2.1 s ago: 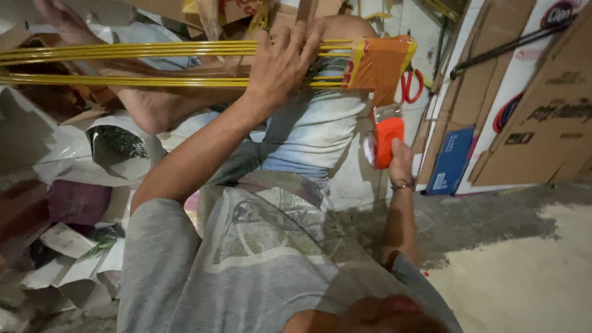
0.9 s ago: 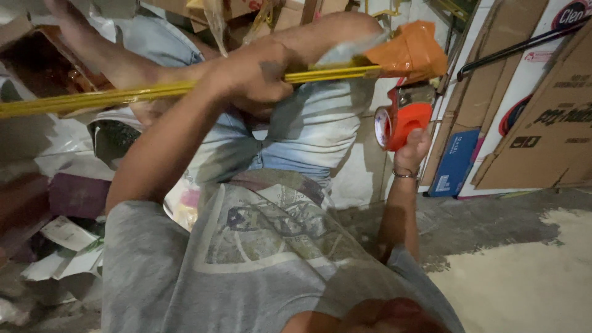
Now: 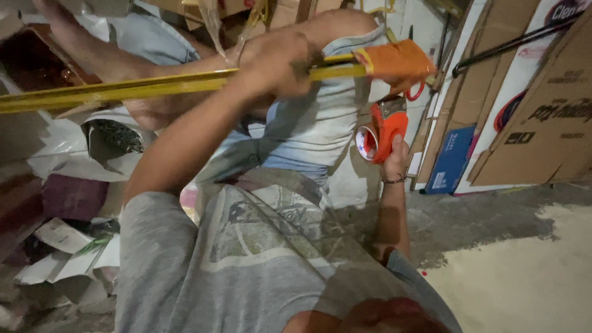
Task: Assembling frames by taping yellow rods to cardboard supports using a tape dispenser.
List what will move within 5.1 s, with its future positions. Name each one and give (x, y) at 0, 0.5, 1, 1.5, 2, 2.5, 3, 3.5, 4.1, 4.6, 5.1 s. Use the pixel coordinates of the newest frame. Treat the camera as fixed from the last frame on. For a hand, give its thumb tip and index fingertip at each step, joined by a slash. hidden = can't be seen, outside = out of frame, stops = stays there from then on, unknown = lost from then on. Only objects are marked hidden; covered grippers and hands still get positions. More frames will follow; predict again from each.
yellow rod bundle with orange-taped end: (208, 81) (200, 80) (191, 79) (183, 46) (200, 83) (210, 66) (201, 64) (222, 66) outside hidden hidden
orange tape dispenser: (386, 132) (382, 132) (403, 116) (405, 97) (386, 146) (376, 141) stops
right hand: (400, 135)/(387, 141) (398, 132)/(382, 141) (414, 128)/(401, 122) (424, 106)/(401, 110) (403, 128)/(392, 134) (396, 134)/(410, 128) (423, 71)/(421, 47) (409, 98)/(404, 85) (354, 73)/(361, 60) (363, 62)/(360, 63) outside

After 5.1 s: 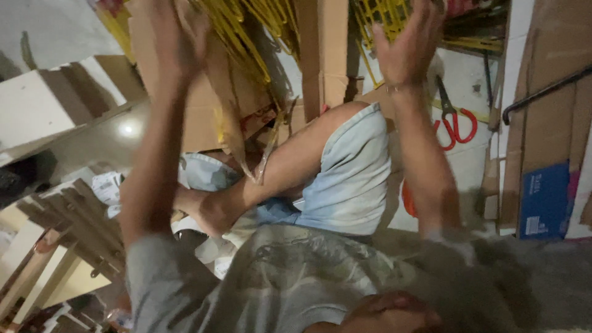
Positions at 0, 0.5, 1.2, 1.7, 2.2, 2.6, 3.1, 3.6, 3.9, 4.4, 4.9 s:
bundle of yellow hairpin rods: (381, 19) (383, 3) (386, 73) (424, 96) (210, 212) (185, 238) (210, 209) (219, 220) (228, 224) (227, 226) (230, 215)
right hand: (378, 26)/outside (412, 9)/outside (397, 131)/(401, 130) (456, 210)/(466, 219) (377, 226)/(381, 227) (306, 228)/(319, 201) (306, 208)/(305, 171) (308, 222)/(318, 180) (311, 220)/(323, 182) (308, 223)/(314, 193) (327, 225)/(344, 180)

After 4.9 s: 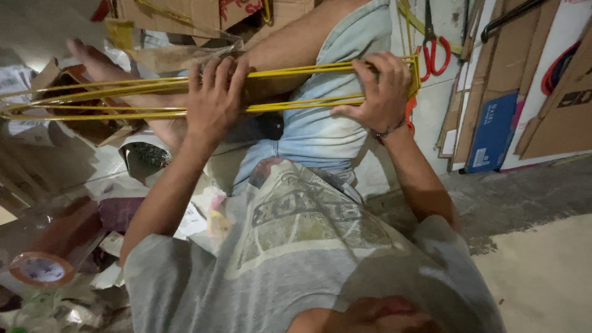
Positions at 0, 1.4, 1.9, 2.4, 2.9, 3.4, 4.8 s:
bundle of yellow hairpin rods: (215, 94) (185, 87) (189, 88) (176, 93) (190, 91) (187, 90) (190, 80)
brown cardboard piece with yellow printed side: (178, 17) hidden hidden outside (406, 56) (394, 66) (353, 37)
left hand: (247, 93)/(242, 61) (283, 85)/(267, 60) (284, 84)/(270, 60) (274, 96)/(275, 40) (274, 111)/(274, 62) (274, 80)/(274, 62) (359, 54)/(339, 16)

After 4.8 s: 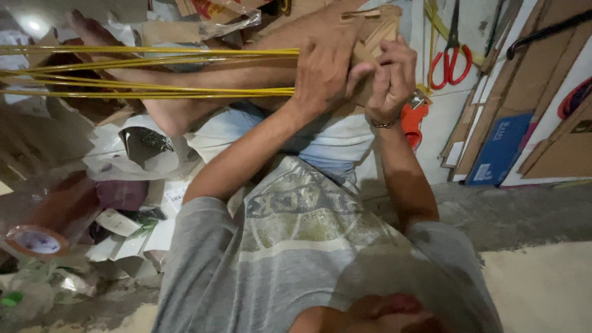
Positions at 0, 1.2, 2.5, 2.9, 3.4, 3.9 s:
brown cardboard piece with yellow printed side: (368, 56) (373, 76) (368, 76) (371, 69) (376, 67) (380, 68)
left hand: (372, 63)/(356, 22) (374, 48)/(368, 47) (371, 51)/(381, 30) (370, 72)/(374, 41) (380, 96)/(375, 39) (392, 54)/(371, 39)
right hand: (386, 70)/(376, 68) (388, 78)/(402, 47) (381, 115)/(407, 30) (370, 67)/(375, 52) (395, 98)/(410, 49) (382, 99)/(384, 98)

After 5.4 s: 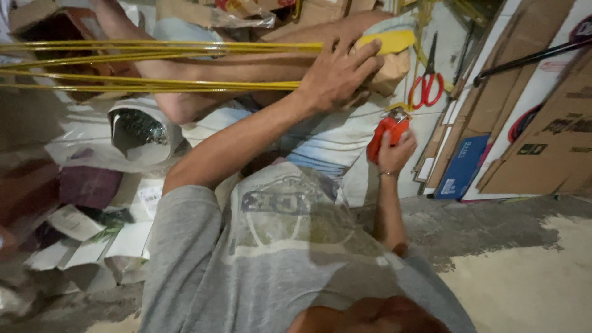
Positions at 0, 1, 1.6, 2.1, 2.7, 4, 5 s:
bundle of yellow hairpin rods: (199, 67) (196, 78) (204, 64) (205, 64) (231, 58) (219, 57) (231, 43)
orange tape dispenser: (388, 137) (472, 112) (379, 160) (378, 158) (376, 148) (398, 109) (420, 78)
brown cardboard piece with yellow printed side: (387, 63) (396, 83) (395, 61) (403, 61) (394, 48) (419, 38) (430, 29)
left hand: (370, 88)/(381, 56) (371, 96)/(378, 95) (384, 86)/(383, 57) (374, 81)/(439, 60) (357, 68)/(400, 80) (360, 35)/(351, 23) (374, 35)/outside
right hand: (387, 131)/(410, 128) (455, 177)/(505, 139) (393, 175)/(399, 155) (393, 168)/(395, 148) (382, 164)/(390, 140) (410, 125)/(393, 119) (425, 101)/(415, 96)

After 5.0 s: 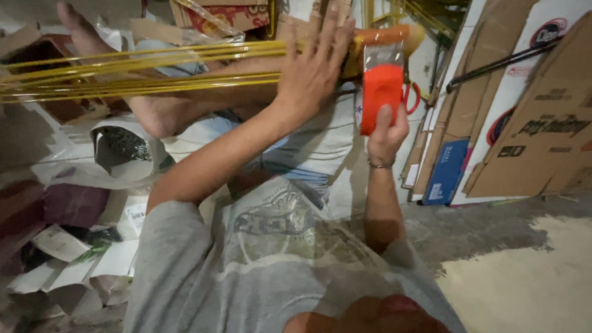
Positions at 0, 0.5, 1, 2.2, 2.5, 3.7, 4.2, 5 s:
bundle of yellow hairpin rods: (204, 68) (212, 75) hidden (212, 76) (211, 69) (210, 70) (215, 90) (194, 78)
orange tape dispenser: (381, 91) (401, 133) (381, 128) (388, 142) (389, 130) (390, 134) (396, 142) (378, 143)
brown cardboard piece with yellow printed side: (384, 46) (399, 61) hidden (397, 49) (394, 44) (390, 64) (398, 70) (385, 45)
left hand: (335, 54)/(351, 21) (329, 86)/(343, 43) unknown
right hand: (389, 111)/(382, 108) (417, 141)/(405, 132) (403, 134)/(382, 140) (409, 144)/(395, 144) (409, 139)/(388, 137) (404, 143)/(393, 147) (417, 150)/(389, 144) (394, 148)/(381, 153)

